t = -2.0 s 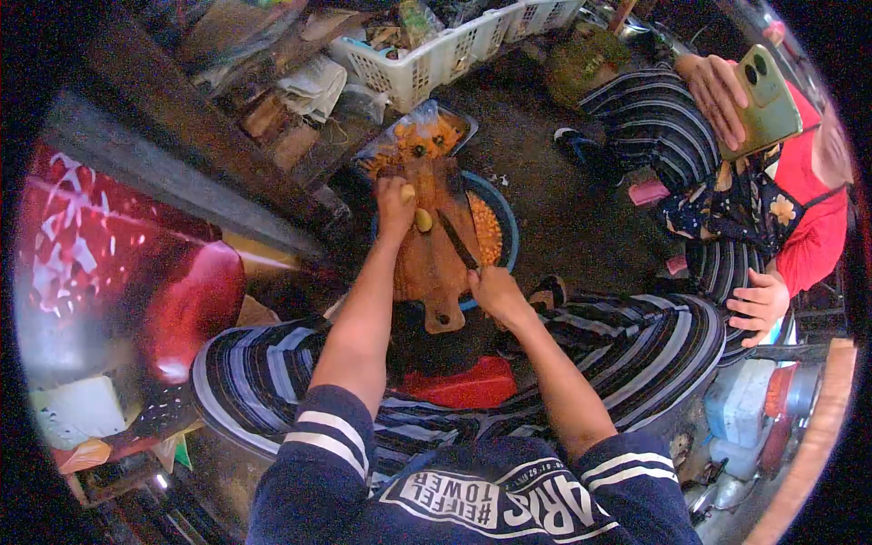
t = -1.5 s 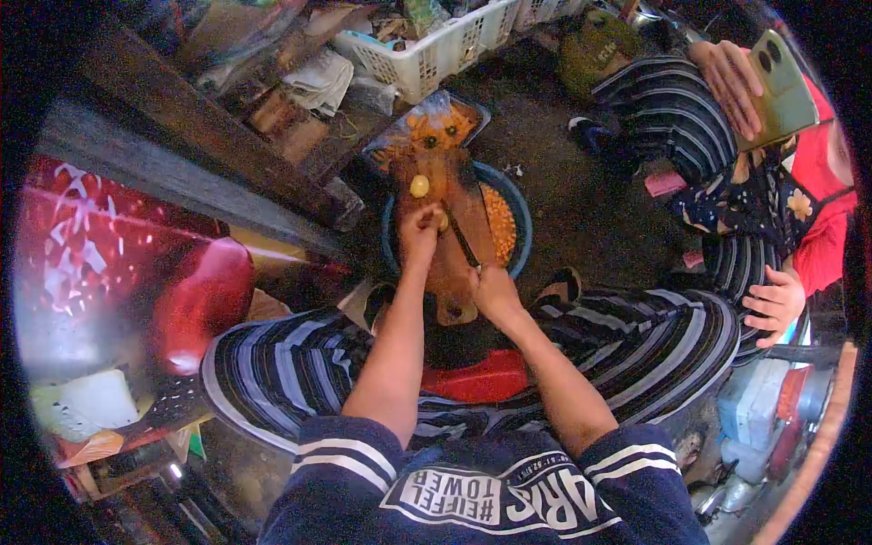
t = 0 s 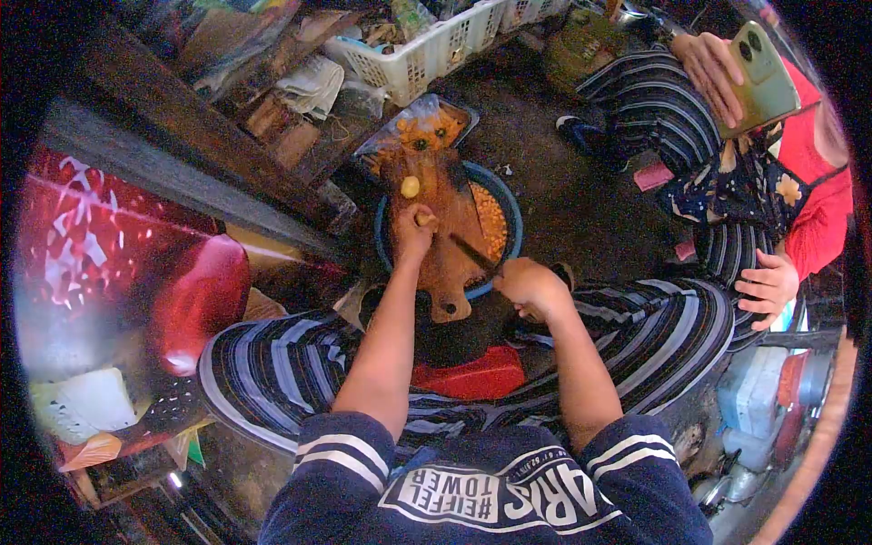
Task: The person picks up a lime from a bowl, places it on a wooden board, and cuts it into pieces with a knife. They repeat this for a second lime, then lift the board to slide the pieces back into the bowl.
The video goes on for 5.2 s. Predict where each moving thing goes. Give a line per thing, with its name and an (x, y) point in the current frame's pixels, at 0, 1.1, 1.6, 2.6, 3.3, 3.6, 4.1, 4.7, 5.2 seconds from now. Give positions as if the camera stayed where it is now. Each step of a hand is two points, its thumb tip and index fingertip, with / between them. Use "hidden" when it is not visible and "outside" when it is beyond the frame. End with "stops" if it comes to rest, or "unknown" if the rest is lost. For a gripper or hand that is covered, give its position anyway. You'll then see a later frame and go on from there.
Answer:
kitchen knife: (477, 258) (456, 246) (451, 246) (448, 248) (446, 252) (451, 243) (474, 237) (457, 240) (455, 244)
left hand: (432, 221)/(429, 214) (432, 233)/(428, 216) (429, 234)/(426, 218) (424, 233)/(421, 218) (424, 231)/(421, 217) (431, 229)/(417, 211) (444, 234)/(437, 212) (434, 230)/(436, 215) (428, 228)/(427, 220)
right hand: (498, 281)/(513, 296) (467, 275)/(477, 281) (465, 273)/(477, 282) (461, 276)/(473, 285) (459, 281)/(470, 286) (465, 273)/(475, 279) (487, 266)/(498, 267) (470, 271)/(479, 277) (467, 273)/(478, 280)

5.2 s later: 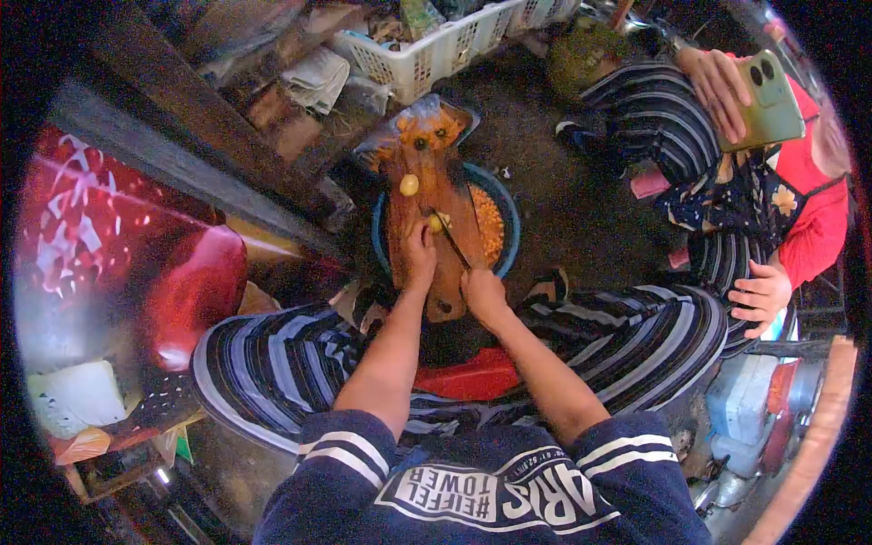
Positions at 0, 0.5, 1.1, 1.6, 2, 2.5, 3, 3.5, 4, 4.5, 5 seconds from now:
kitchen knife: (454, 244) (450, 244) (445, 246) (449, 238) (482, 231) (452, 240) (447, 240) (446, 247) (477, 259) (458, 238) (455, 241)
yellow lime piece: (409, 184) (409, 184) (409, 184) (409, 184) (422, 203) (425, 210) (423, 211) (433, 209) (427, 211) (420, 212) (424, 217)
left hand: (428, 227)/(427, 219) (425, 226)/(424, 218) (426, 230)/(423, 223) (407, 188)/(400, 177) (425, 209)/(421, 192) (429, 211)/(424, 202) (426, 210)/(420, 202) (426, 213)/(432, 207) (436, 208)/(431, 187) (419, 219)/(418, 200) (425, 224)/(420, 209)
right hand: (465, 274)/(475, 281) (459, 273)/(470, 281) (455, 275)/(464, 278) (461, 267)/(470, 274) (487, 262)/(496, 268) (460, 268)/(470, 273) (455, 272)/(466, 280) (449, 275)/(460, 284) (493, 283)/(509, 290) (469, 265)/(480, 273) (465, 271)/(476, 278)

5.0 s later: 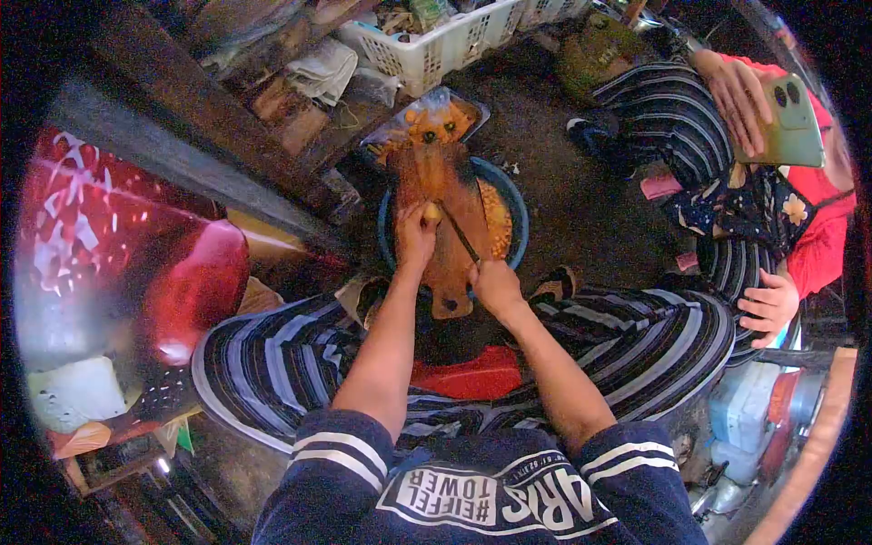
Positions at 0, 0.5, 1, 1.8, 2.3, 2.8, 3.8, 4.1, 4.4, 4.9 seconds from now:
kitchen knife: (463, 238) (456, 237) (452, 240) (452, 238) (453, 243) (453, 236) (448, 238) (475, 224) (477, 232) (465, 235)
left hand: (433, 220)/(428, 204) (431, 225)/(429, 206) (430, 225)/(429, 206) (429, 225)/(425, 206) (430, 220)/(432, 197) (428, 221)/(427, 200) (425, 220)/(417, 209) (442, 222)/(429, 199) (448, 234)/(440, 202) (438, 225)/(436, 210)
right hand: (473, 269)/(483, 277) (467, 269)/(478, 276) (462, 268)/(474, 275) (463, 268)/(473, 278) (467, 274)/(470, 280) (463, 266)/(474, 276) (461, 269)/(471, 276) (483, 254)/(492, 263) (487, 264)/(497, 270) (478, 267)/(488, 275)

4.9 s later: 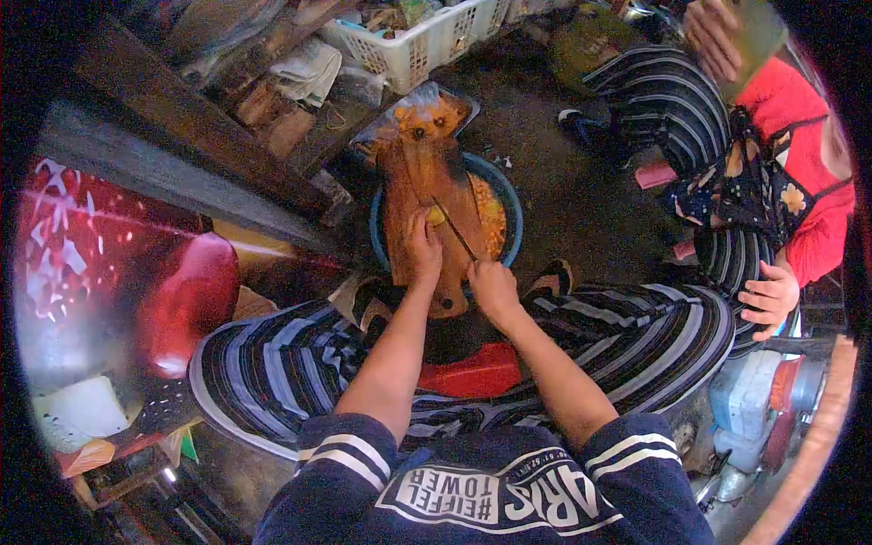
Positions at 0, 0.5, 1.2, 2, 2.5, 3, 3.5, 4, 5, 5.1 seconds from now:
kitchen knife: (458, 233) (456, 236) (448, 236) (437, 249) (490, 222) (504, 218) (538, 188) (530, 185) stops
wooden cutting board: (432, 221) (432, 221) (432, 221) (432, 221) (434, 222) (440, 204) (470, 175) stops
left hand: (430, 223)/(427, 208) (429, 224)/(426, 212) (426, 221)/(423, 214) (405, 218)/(404, 211) (395, 223)/(378, 212) (390, 194)/(396, 194) (430, 199)/(436, 191) (434, 226)/(435, 221) (442, 242)/(436, 224) (441, 237)/(436, 221)
right hand: (473, 265)/(483, 272) (471, 267)/(481, 275) (461, 264)/(471, 272) (452, 274)/(463, 281) (497, 254)/(506, 261) (490, 251)/(504, 265) (518, 206)/(525, 212) (511, 202)/(519, 211) stops

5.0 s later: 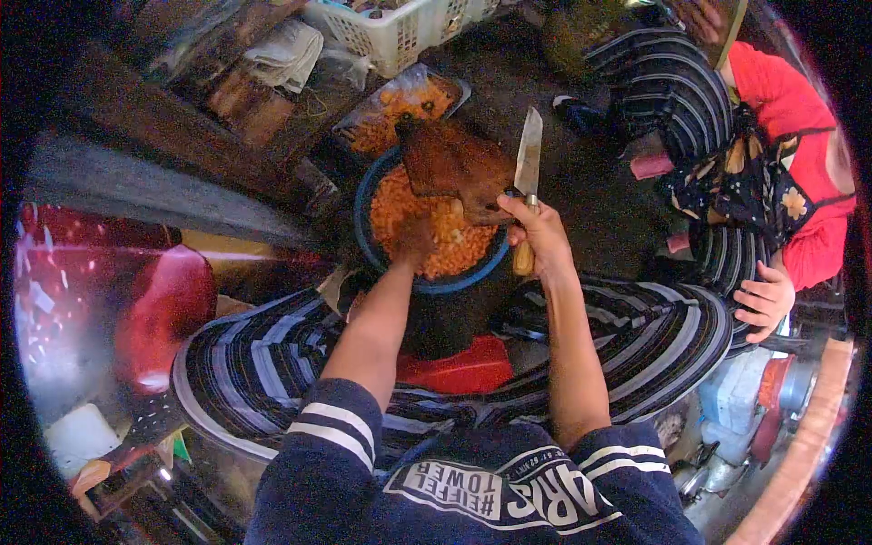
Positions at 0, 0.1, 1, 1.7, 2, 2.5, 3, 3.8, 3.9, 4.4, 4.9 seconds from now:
kitchen knife: (526, 181) (525, 182) (527, 177) (526, 177) (525, 177) (523, 179) (522, 183) (522, 181) (523, 182) (487, 235) (504, 251)
wooden cutting board: (458, 166) (457, 167) (459, 162) (457, 161) (456, 164) (455, 162) (457, 166) (457, 165) (458, 166) (446, 188) (438, 198)
yellow lime piece: hidden hidden hidden hidden hidden hidden hidden hidden (442, 220) (384, 168) (385, 202)
left hand: (429, 231)/(423, 213) (428, 227)/(423, 210) (439, 220)/(435, 204) (461, 230)/(459, 215) (461, 232)/(452, 210) (451, 254)/(448, 239) (441, 254)/(439, 242) (435, 218)/(434, 193) (434, 232)/(441, 205) (388, 167)/(383, 159) (384, 193)/(385, 196)
right hand: (503, 199)/(513, 205) (504, 199)/(514, 205) (507, 194)/(517, 202) (506, 194)/(514, 203) (504, 195)/(515, 202) (502, 196)/(513, 203) (501, 198)/(511, 203) (500, 197)/(510, 202) (499, 198)/(509, 203) (466, 260)/(479, 257) (484, 268)/(492, 261)

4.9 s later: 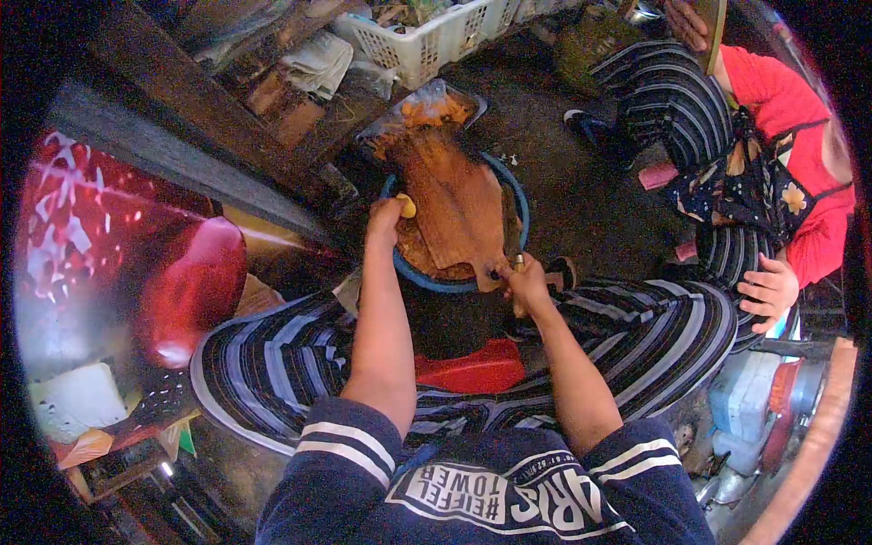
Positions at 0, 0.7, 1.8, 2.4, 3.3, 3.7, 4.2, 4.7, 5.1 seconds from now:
kitchen knife: (518, 252) (472, 225) (456, 227) (461, 242) (473, 238) (470, 239) (464, 234) (470, 258) (499, 235)
yellow lime piece: (406, 206) (449, 212) (446, 212) (449, 210) (449, 209) (448, 208) (448, 208) (453, 210) (466, 209)
left hand: (406, 197)/(406, 200) (449, 208)/(437, 202) (439, 212)/(435, 204) (443, 209)/(437, 205) (445, 206)/(441, 202) (448, 207)/(444, 207) (444, 209)/(444, 207) (452, 208)/(458, 199) (470, 212)/(463, 201)
right hand: (499, 268)/(507, 262) (482, 255)/(492, 257) (471, 268)/(469, 267) (469, 267)/(479, 276) (483, 268)/(493, 274) (479, 271)/(489, 273) (467, 264)/(475, 276) (480, 287)/(485, 295) (509, 265)/(520, 276)

